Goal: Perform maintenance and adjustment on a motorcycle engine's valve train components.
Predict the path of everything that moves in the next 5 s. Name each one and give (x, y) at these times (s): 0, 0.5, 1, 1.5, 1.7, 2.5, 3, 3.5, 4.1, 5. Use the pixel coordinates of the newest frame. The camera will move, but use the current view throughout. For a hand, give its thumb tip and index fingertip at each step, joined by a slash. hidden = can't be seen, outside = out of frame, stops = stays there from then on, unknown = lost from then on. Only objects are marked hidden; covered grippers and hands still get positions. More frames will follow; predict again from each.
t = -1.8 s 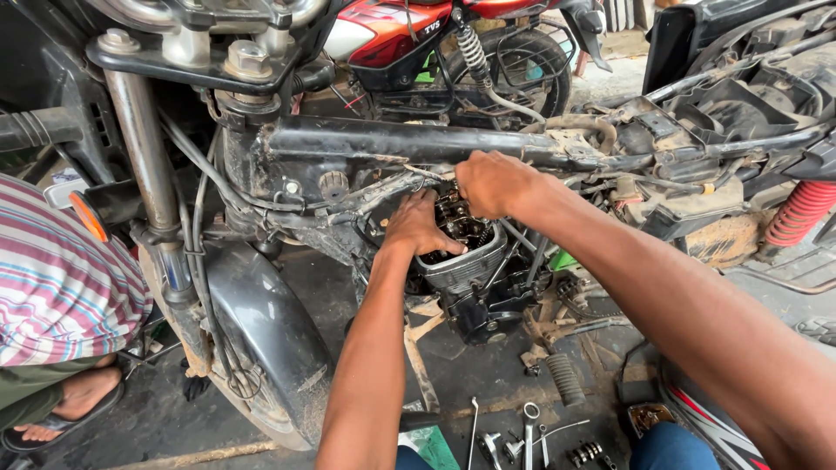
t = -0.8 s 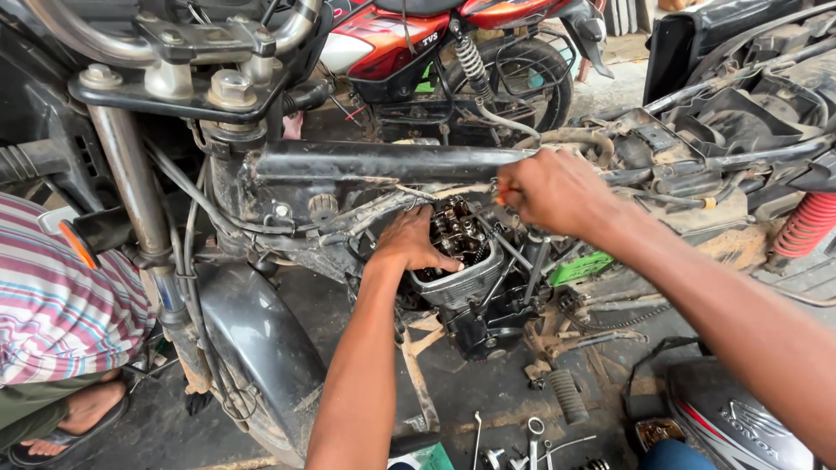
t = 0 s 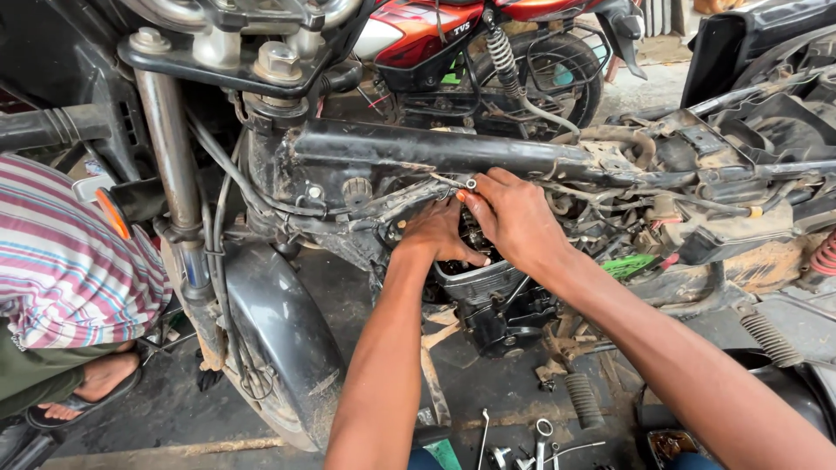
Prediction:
orange-handled screwdriver: (464, 193) (437, 218) (441, 222) (430, 232) (481, 189) (484, 198) (480, 190) (485, 199) (520, 288) (499, 284)
left hand: (483, 270)/(458, 195) (468, 251)/(456, 214) (470, 250)/(452, 192) (471, 257)/(450, 194) (478, 268)/(451, 195) (473, 267)/(446, 195) (472, 268)/(449, 198) (472, 267)/(446, 195) (466, 266)/(443, 196) (464, 218)/(454, 197)
right hand: (468, 195)/(471, 187) (440, 223)/(442, 211) (445, 226)/(444, 217) (457, 236)/(440, 219) (486, 195)/(475, 190) (491, 195)/(488, 190) (486, 191)/(488, 186) (496, 200)/(491, 190) (538, 310)/(539, 279) (519, 304)/(504, 275)

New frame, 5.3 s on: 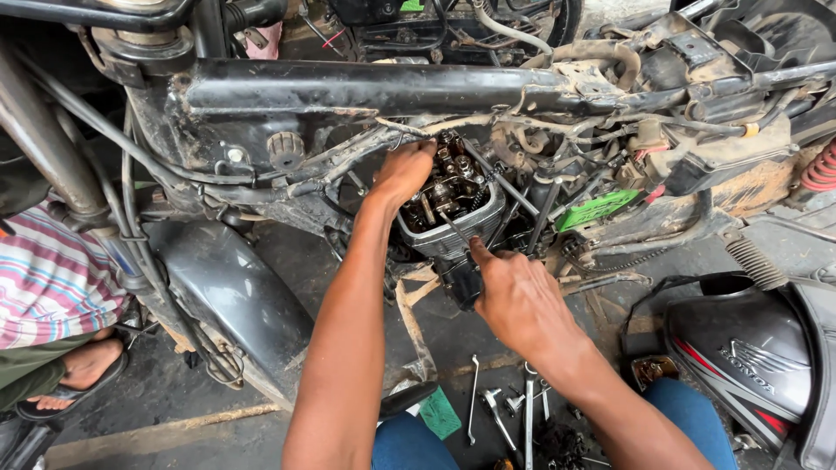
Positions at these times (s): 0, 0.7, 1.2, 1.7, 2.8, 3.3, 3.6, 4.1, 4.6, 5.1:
orange-handled screwdriver: (468, 243) (475, 240) (466, 243) (467, 240) (468, 236) (466, 244) (471, 371) (486, 430) outside hidden
left hand: (431, 144)/(428, 144) (435, 143)/(422, 145) (430, 147)/(424, 143) (423, 171)/(423, 150) (424, 154)/(427, 145) (447, 180)/(432, 158) (453, 197)/(434, 140) (457, 161)/(433, 147) (429, 143)/(425, 147) (444, 149)/(436, 160)
right hand: (491, 290)/(481, 235) (507, 286)/(487, 233) (492, 303)/(479, 240) (499, 292)/(480, 236) (504, 295)/(485, 238) (497, 288)/(479, 241) (477, 381)/(473, 386) (475, 421)/(478, 417) (442, 218)/(468, 220) (466, 217)/(479, 218)

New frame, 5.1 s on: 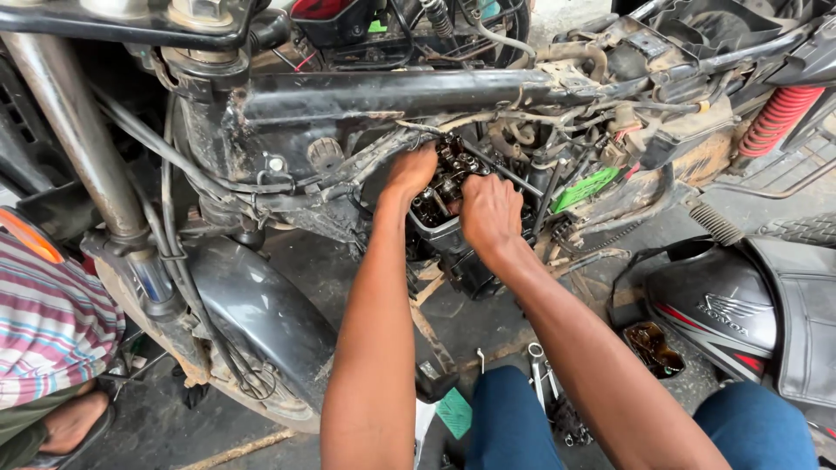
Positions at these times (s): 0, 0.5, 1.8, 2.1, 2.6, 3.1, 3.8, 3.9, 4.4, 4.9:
oily rocker arm assembly: (449, 176) (455, 172) (457, 166) (460, 170) (452, 186) (444, 199) hidden hidden hidden hidden
left hand: (431, 139)/(423, 152) (442, 138)/(433, 140) (400, 201)/(390, 202) (404, 187)/(395, 187) (422, 165)/(416, 166) (413, 184)/(410, 184) (419, 265)/(406, 249) (417, 273)/(404, 257) (396, 314)/(384, 297) (399, 286)/(388, 271)
right hand: (460, 196)/(472, 196) (460, 197)/(477, 198) (470, 199)/(471, 183) (486, 200)/(474, 183) (462, 208)/(468, 199) (452, 218)/(466, 211) (472, 286)/(460, 292) (465, 289)/(452, 290) (462, 265)/(457, 266) (474, 268)/(467, 247)

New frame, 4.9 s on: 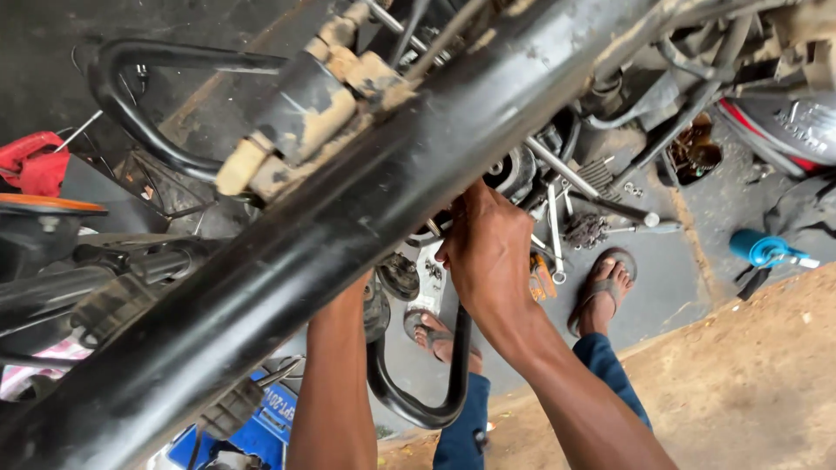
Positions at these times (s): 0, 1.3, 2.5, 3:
left hand: (387, 199)/(372, 180) (396, 190)/(380, 167) (384, 200)/(375, 183) (437, 207)/(396, 167)
right hand: (460, 209)/(450, 182) (459, 213)/(452, 187) (430, 185)/(431, 178) (445, 207)/(439, 168)

